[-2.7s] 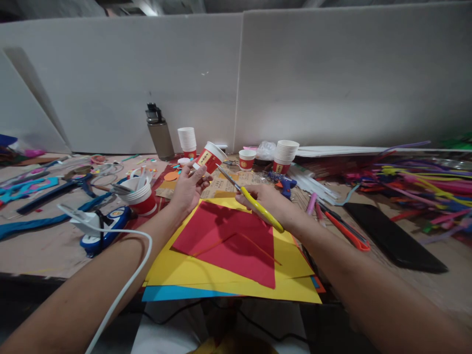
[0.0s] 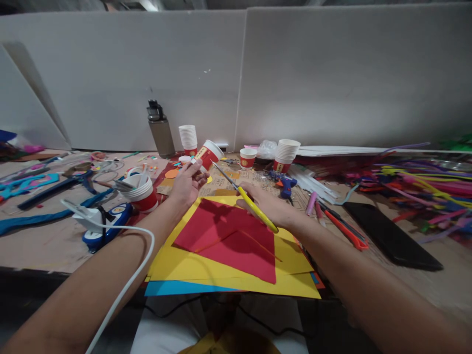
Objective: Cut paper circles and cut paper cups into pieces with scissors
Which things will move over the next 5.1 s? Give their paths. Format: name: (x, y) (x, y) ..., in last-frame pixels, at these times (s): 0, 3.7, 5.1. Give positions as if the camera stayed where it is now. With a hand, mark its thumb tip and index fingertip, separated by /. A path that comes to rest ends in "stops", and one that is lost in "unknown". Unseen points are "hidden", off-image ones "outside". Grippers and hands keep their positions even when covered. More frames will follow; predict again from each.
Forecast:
red and white paper cup: (208, 157) (221, 167) (219, 168)
left hand: (203, 160)/(199, 163) (215, 163)/(216, 163) (212, 161)/(216, 164)

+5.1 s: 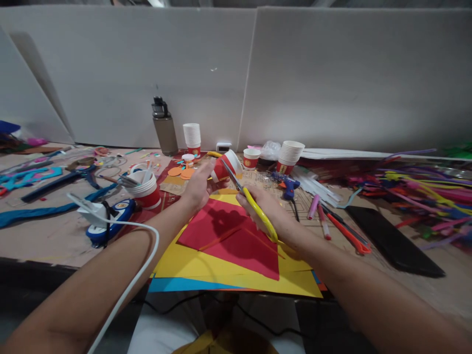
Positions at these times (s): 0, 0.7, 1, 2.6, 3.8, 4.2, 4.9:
yellow-handled scissors: (248, 197) (248, 197) (248, 195) (248, 196) (251, 203) (247, 207) (246, 208)
red and white paper cup: (224, 167) (224, 168) (225, 169) (224, 170) (206, 178) (205, 170) (213, 172)
left hand: (218, 160)/(221, 163) (217, 160)/(222, 163) (223, 165)/(223, 166) (225, 169)/(223, 162) (208, 163)/(203, 165) (212, 160)/(209, 162) (218, 158)/(221, 164)
right hand: (236, 196)/(242, 204) (236, 197)/(242, 204) (237, 197)/(243, 202) (236, 198)/(240, 201) (243, 202)/(242, 195) (250, 209)/(246, 206) (226, 175)/(235, 182)

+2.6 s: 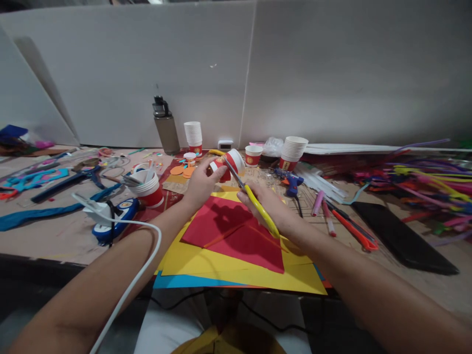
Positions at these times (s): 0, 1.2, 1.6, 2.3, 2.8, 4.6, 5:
yellow-handled scissors: (250, 194) (253, 201) (249, 204) (249, 205) (249, 205) (251, 198) (262, 180)
red and white paper cup: (226, 167) (208, 176) (206, 169) (215, 170) (216, 172) (213, 160) (212, 158)
left hand: (226, 167)/(224, 160) (209, 161)/(205, 163) (213, 158)/(210, 160) (219, 155)/(222, 161) (210, 150)/(232, 167) (217, 162)/(215, 153) (209, 155)/(209, 155)
right hand: (238, 196)/(242, 198) (246, 200)/(244, 192) (252, 206)/(249, 203) (228, 173)/(237, 179) (224, 171)/(228, 178) (262, 205)/(253, 193) (259, 189)/(255, 168)

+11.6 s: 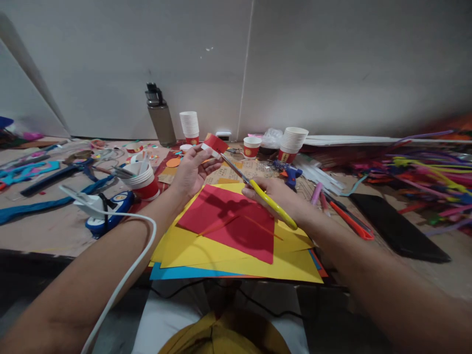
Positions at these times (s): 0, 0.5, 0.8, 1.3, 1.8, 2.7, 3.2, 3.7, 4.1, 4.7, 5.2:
red and white paper cup: (215, 147) (213, 147) (214, 147) (215, 148) (216, 150) (218, 150) (214, 149) (216, 148) (217, 149) (228, 157) (227, 157)
left hand: (213, 149)/(207, 148) (209, 145)/(207, 149) (210, 147)/(208, 149) (213, 150)/(207, 152) (216, 153)/(208, 152) (214, 150)/(212, 154) (210, 148)/(209, 151) (210, 144)/(211, 153) (211, 147)/(212, 153) (221, 155)/(219, 159) (222, 155)/(219, 160)

